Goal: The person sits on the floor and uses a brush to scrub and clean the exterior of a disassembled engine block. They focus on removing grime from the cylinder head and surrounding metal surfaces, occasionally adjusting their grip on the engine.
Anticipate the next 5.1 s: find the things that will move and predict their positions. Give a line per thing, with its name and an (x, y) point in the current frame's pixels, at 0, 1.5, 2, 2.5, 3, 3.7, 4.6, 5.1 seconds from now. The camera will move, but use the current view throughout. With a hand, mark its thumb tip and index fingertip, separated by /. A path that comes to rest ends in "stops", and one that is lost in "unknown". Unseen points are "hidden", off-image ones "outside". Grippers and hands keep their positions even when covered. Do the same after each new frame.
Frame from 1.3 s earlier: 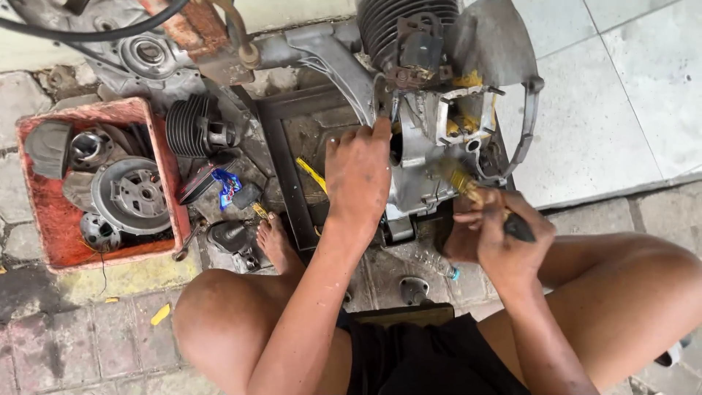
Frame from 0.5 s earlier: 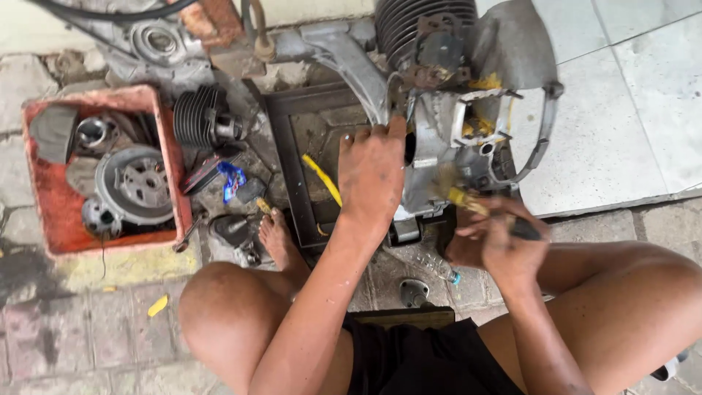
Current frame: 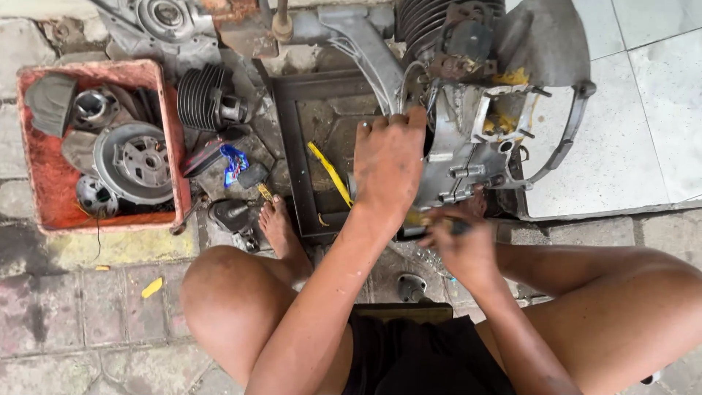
paintbrush with black-tipped wooden handle: (435, 224) (411, 220) (430, 192) (416, 210) (402, 219) hidden (387, 219) (372, 203)
grey engine block with finned cylinder: (472, 104) (459, 103) (465, 104) (463, 104) (463, 104) (465, 102) (453, 109) (463, 101)
left hand: (406, 136)/(413, 125) (410, 134)/(420, 142) (404, 134)/(413, 136) (401, 128)/(415, 134) (403, 126)/(415, 141) (413, 123)/(421, 140) (362, 131)/(375, 145) (343, 169)/(349, 155)
right hand: (434, 217)/(428, 217) (396, 215)/(400, 227) (413, 178)/(408, 180) (400, 198)/(405, 208) (389, 213)/(393, 204) (386, 211)/(392, 211) (368, 210)/(372, 213) (368, 211)/(361, 207)

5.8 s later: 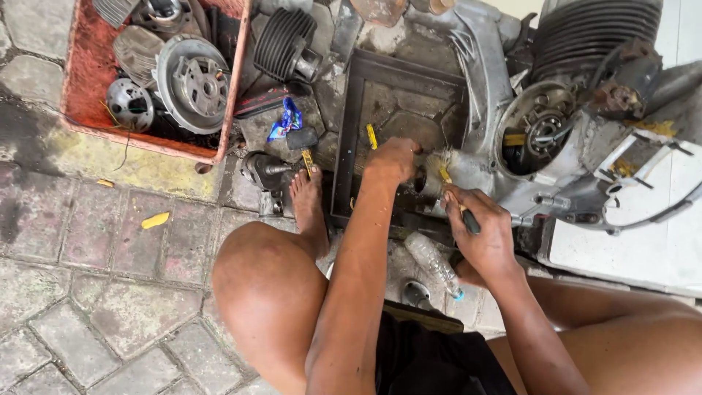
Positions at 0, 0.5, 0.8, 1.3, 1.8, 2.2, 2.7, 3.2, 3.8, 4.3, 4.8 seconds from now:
paintbrush with black-tipped wooden handle: (455, 195) (400, 162) (397, 148) (384, 143) (404, 157) (394, 143) (401, 161) (394, 159) outside outside outside
grey engine block with finned cylinder: (570, 132) (577, 131) (585, 135) (581, 135) (589, 137) (585, 140) (578, 135) (577, 142) (579, 135) (662, 150) (669, 144)
left hand: (413, 172)/(417, 154) (379, 164)/(379, 163) (368, 159)/(364, 161) (371, 163)/(377, 167) (409, 187)/(403, 163) (407, 198)/(412, 187) (403, 199)/(407, 181) (405, 190)/(403, 174) (461, 163)/(457, 164) (688, 160)/(642, 76) (701, 152)/(663, 87)
right hand: (448, 201)/(446, 201) (401, 171)/(407, 165) (394, 165)/(405, 163) (382, 160)/(394, 154) (395, 159)/(405, 153) (398, 158)/(407, 151) (394, 171)/(403, 165) (393, 170)/(408, 167) outside outside outside

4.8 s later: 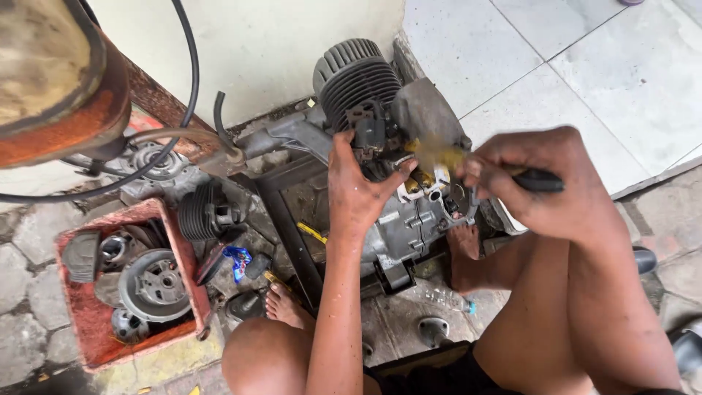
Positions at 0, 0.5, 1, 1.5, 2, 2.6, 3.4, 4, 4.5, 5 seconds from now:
paintbrush with black-tipped wooden handle: (488, 168) (457, 163) (453, 170) (483, 179) (423, 142) (407, 109) (397, 62) (405, 56) (405, 53) (405, 60)
grey engine block with finned cylinder: (395, 170) (390, 174) (393, 173) (396, 175) (394, 176) (390, 174) (396, 169) (392, 152) (388, 152) (389, 159)
left hand: (414, 164)/(362, 139) (411, 167)/(360, 136) (405, 180)/(362, 134) (385, 186)/(361, 133) (372, 178)/(357, 133) (372, 173)/(362, 131) stops
right hand: (476, 155)/(469, 180) (466, 138)/(452, 162) (457, 145)/(463, 186) (488, 164)/(482, 195) (412, 131)/(417, 157) (388, 97)/(392, 109) (391, 34)/(391, 49) (394, 34)/(401, 61) (388, 24)/(416, 49) (403, 21)/(405, 39)

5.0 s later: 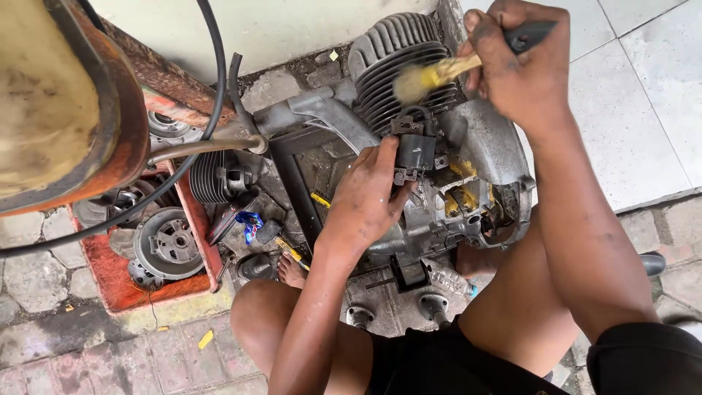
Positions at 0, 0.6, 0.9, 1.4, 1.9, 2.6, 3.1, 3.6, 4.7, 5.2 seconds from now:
paintbrush with black-tipped wooden handle: (472, 60) (471, 46) (480, 46) (458, 55) (356, 70) (343, 75) outside (410, 4) (377, 3) outside
right hand: (480, 10)/(478, 32) outside/(485, 28) outside/(485, 43) (442, 36)/(451, 65) (340, 74)/(350, 83) (336, 93)/(346, 92) outside (385, 7)/(399, 24) (358, 13)/(370, 25) outside

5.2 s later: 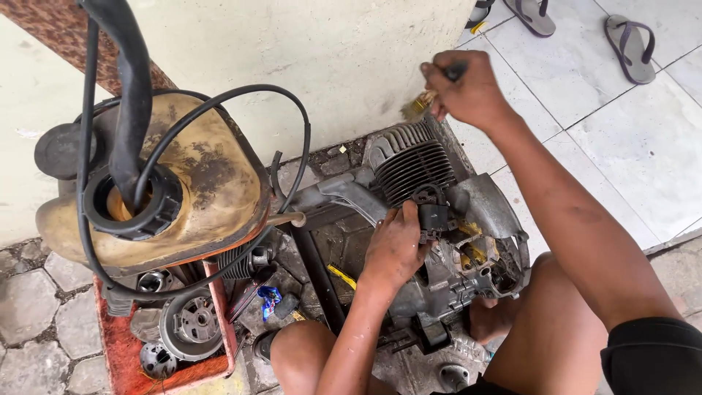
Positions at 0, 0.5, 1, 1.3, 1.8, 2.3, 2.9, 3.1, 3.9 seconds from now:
paintbrush with black-tipped wooden handle: (434, 90) (490, 126) (519, 138) (578, 143) (570, 172) (541, 192) (548, 164) (545, 168) (573, 181)
left hand: (430, 247)/(415, 222) (438, 245)/(418, 225) (437, 238)/(423, 219) (423, 236)/(393, 211) (429, 231)/(411, 211) (432, 229)/(404, 205) (428, 229)/(404, 206) (429, 229)/(416, 209) (428, 229)/(410, 205)
right hand: (422, 75)/(435, 97) (494, 101)/(489, 125) (523, 117)/(509, 123) (576, 121)/(569, 140) (566, 156)/(555, 172) (533, 169)/(527, 189) (544, 134)/(539, 159) (542, 141)/(528, 153) (582, 149)/(572, 170)

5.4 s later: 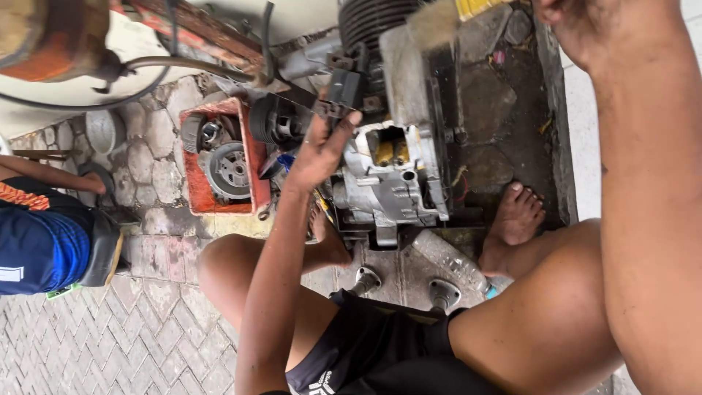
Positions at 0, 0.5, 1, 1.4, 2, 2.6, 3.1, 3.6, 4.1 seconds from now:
paintbrush with black-tipped wooden handle: hidden (480, 24) (467, 31) (469, 16) (498, 48) (482, 87) (457, 92) (482, 76) (457, 92)
left hand: (362, 113)/(353, 72) (354, 115)/(340, 75) (357, 112)/(347, 76) (358, 115)/(347, 76) (353, 111)/(347, 76) (351, 109)/(342, 71) (340, 120)/(315, 74) outside outside

